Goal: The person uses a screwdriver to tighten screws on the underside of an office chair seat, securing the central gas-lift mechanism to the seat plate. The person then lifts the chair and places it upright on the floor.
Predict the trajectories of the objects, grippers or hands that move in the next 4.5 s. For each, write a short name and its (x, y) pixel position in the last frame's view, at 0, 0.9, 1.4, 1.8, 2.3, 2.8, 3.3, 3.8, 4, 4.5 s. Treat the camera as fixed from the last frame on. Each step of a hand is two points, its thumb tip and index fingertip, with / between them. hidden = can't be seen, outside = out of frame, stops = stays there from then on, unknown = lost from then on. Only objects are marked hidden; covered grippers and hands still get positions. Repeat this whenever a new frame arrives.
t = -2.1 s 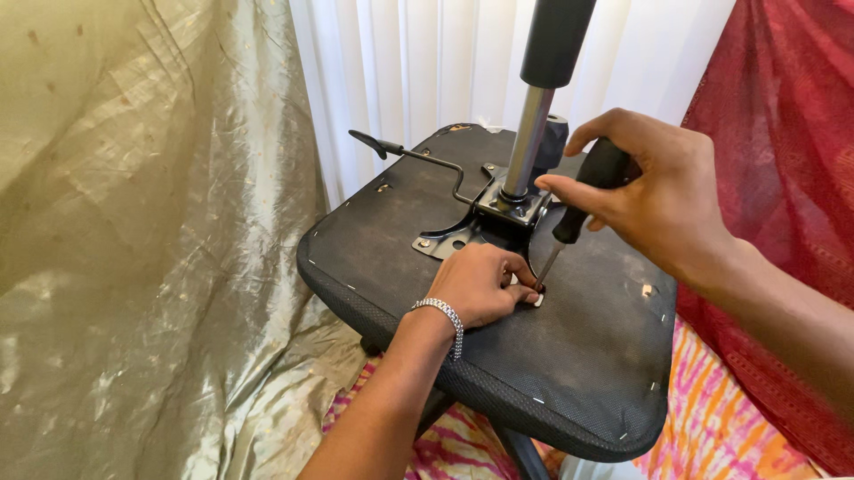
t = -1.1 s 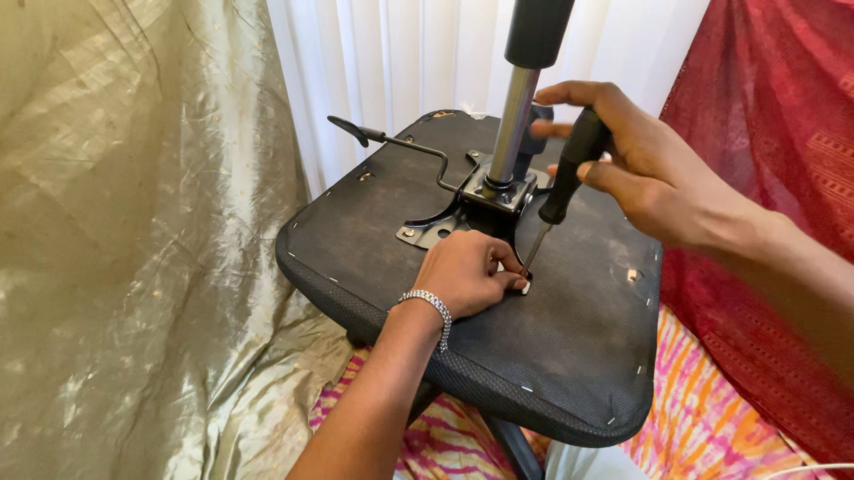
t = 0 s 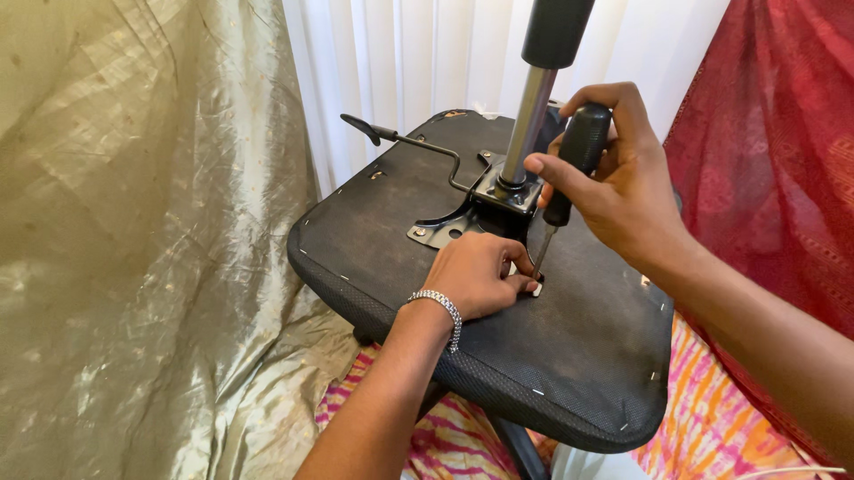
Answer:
black-handled screwdriver: (566, 191) (530, 229) (535, 209) (553, 200) (560, 188) (551, 168) (554, 178) (542, 162) (533, 162) (522, 163)
black office chair seat with gas lift: (491, 264) (494, 266) (497, 256) (515, 251) (526, 246) stops
left hand: (531, 286)/(526, 277) (419, 226)/(419, 219) (444, 234)/(429, 227) (474, 242)/(456, 239) (489, 264)/(477, 250) (510, 260)/(503, 242) (507, 257)/(501, 248) (499, 261)/(497, 250) stops
right hand: (534, 160)/(567, 114) (521, 243)/(535, 209) (533, 228)/(535, 191) (550, 223)/(553, 183) (551, 210)/(566, 185) (549, 87)/(565, 154) (579, 71)/(582, 136) (550, 130)/(543, 72) (530, 145)/(521, 79) (530, 144)/(504, 69)

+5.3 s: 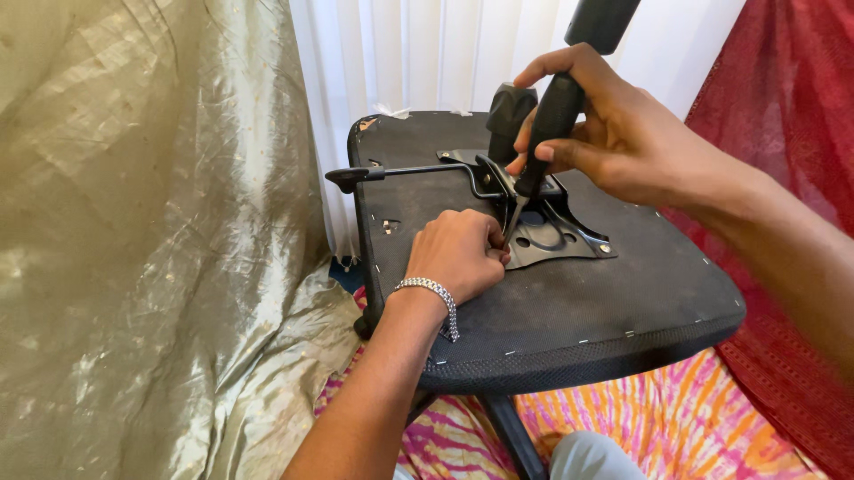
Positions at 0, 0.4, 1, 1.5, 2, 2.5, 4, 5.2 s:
black-handled screwdriver: (536, 163) (542, 171) (534, 162) (548, 165) (580, 205) (579, 210) hidden (588, 238)
left hand: (501, 258)/(498, 251) (499, 258)/(498, 251) (499, 258)/(501, 250) (500, 256)/(503, 250) (502, 244)/(486, 236) (509, 240)/(488, 229) (505, 242)/(495, 235) (457, 194)/(477, 181)
right hand: (539, 150)/(522, 86) (515, 137)/(552, 78) (543, 145)/(522, 80) (536, 124)/(575, 75) (561, 218)/(574, 207) (567, 214)/(583, 207) (568, 230)/(576, 225) (544, 142)/(553, 155)

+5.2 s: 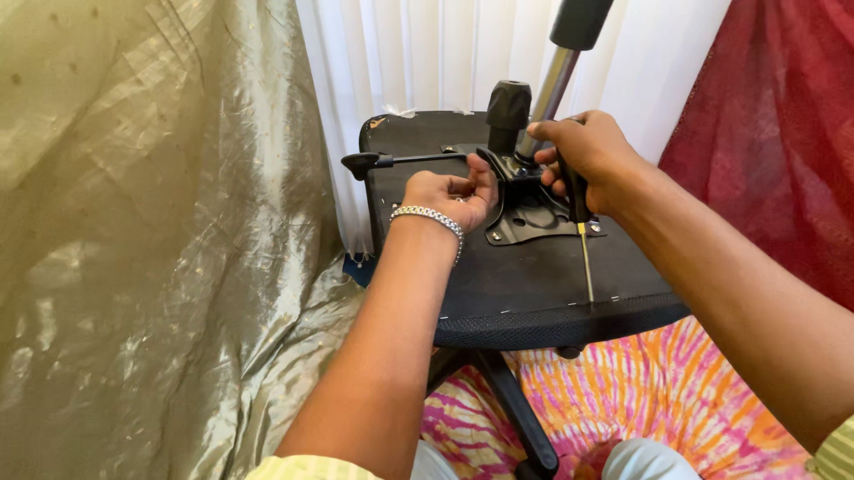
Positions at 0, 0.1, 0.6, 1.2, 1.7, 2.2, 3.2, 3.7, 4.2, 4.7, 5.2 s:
black-handled screwdriver: (579, 213) (575, 213) (562, 202) (570, 202) (570, 222) (470, 196) (348, 379) outside outside (287, 435) (295, 379)
black office chair seat with gas lift: (531, 224) (532, 223) (538, 220) (538, 210) (540, 207) (525, 201) (537, 202) stops
left hand: (462, 182)/(480, 169) (458, 188)/(470, 174) (408, 169)/(376, 192) (410, 179)/(399, 214) (410, 177)/(389, 213) (405, 180)/(394, 223) (228, 350)/(245, 345) outside outside outside outside
right hand: (536, 130)/(545, 142) (532, 137)/(540, 149) (533, 144)/(544, 139) (533, 141)/(541, 121) (528, 161)/(558, 148) (468, 200)/(452, 186) (223, 373)/(222, 361) outside outside outside outside

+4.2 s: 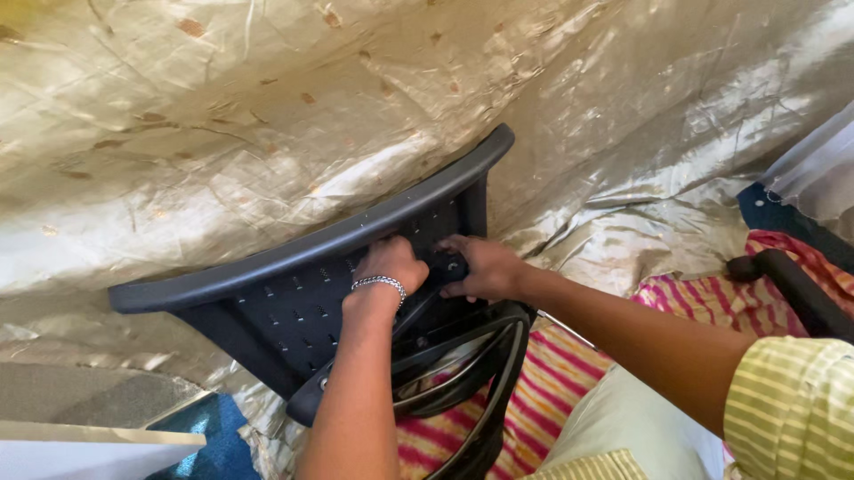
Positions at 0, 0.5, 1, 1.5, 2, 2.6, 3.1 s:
black-handled screwdriver: (550, 317) (595, 294) (644, 268) (695, 242) (803, 289) outside hidden
black plastic loop armrest: (414, 320) (414, 317) (464, 279) (534, 248) (588, 219) (801, 283) (770, 241)
left hand: (416, 269)/(399, 246) (411, 278)/(397, 264) (447, 298)/(415, 268) (568, 238)/(536, 225) (702, 198)/(666, 171) (834, 185)/(808, 187) (806, 157)/(782, 171)
right hand: (447, 297)/(443, 248) (458, 299)/(446, 253) (500, 250)/(486, 206) (624, 188)/(621, 137) (734, 187)/(710, 197) outside outside

